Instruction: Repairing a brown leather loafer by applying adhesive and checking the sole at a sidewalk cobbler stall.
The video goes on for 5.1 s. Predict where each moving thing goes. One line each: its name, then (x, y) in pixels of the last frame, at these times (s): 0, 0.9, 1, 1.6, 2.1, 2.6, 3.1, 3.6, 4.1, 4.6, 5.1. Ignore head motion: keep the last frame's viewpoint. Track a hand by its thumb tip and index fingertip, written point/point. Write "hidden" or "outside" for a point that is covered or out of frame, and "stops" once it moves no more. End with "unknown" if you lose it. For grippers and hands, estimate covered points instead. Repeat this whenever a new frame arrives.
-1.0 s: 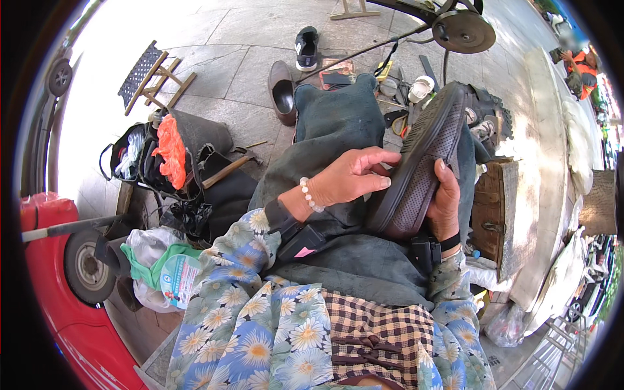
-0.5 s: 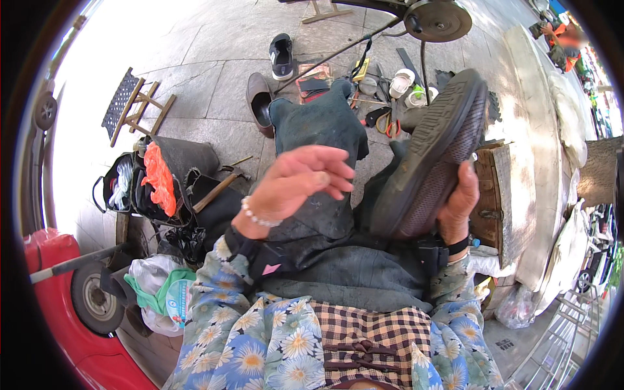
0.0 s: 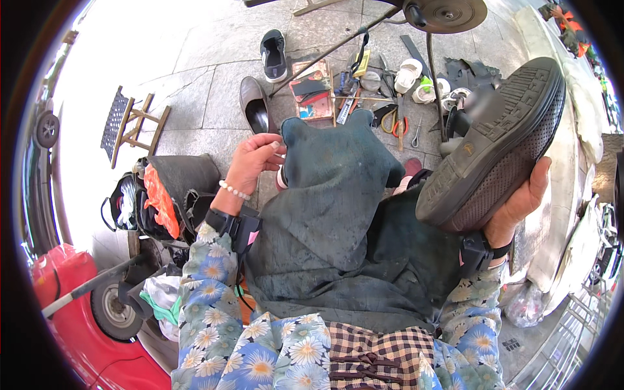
brown perforated leather loafer: (492, 146) (484, 160) (478, 161) (486, 155) (502, 170) (508, 186) (506, 199) (507, 203) (509, 196) (504, 200) (480, 153)
left hand: (275, 142)/(281, 138) (311, 147)/(317, 157) (313, 149)/(318, 155) (304, 162)/(310, 161) (288, 154)/(292, 146) (434, 108)/(429, 104) (410, 165)/(410, 155) (402, 167)/(403, 155) (401, 162)/(404, 151) (401, 163)/(402, 154) (394, 113)/(392, 112)
right hand: (546, 160)/(514, 126) (511, 163)/(475, 133) (500, 156)/(461, 128) (540, 184)/(507, 144) (549, 192)/(520, 153) (550, 203)/(531, 169) (546, 214)/(534, 187) (546, 224)/(536, 194) (548, 216)/(534, 188) (543, 218)/(531, 188) (528, 150)/(505, 128)

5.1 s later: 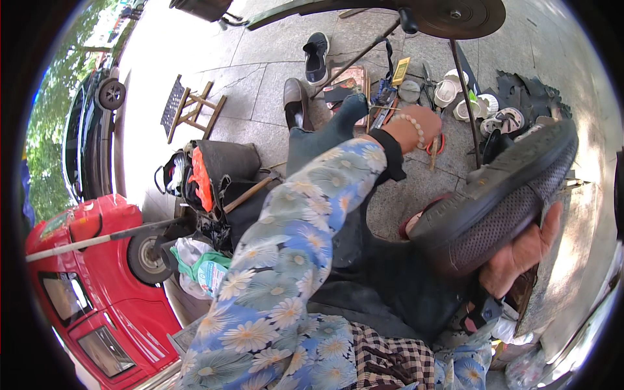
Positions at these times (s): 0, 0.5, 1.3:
brown perforated leather loafer: (495, 198) (467, 193) (338, 235)
small silver metal scissors: (434, 154) (268, 182) (195, 254)
left hand: (422, 132)/(422, 129) (264, 179)/(268, 166) (206, 259)/(201, 231)
right hand: (557, 208)/(534, 170) (530, 195)/(501, 162) (319, 249)/(337, 215)

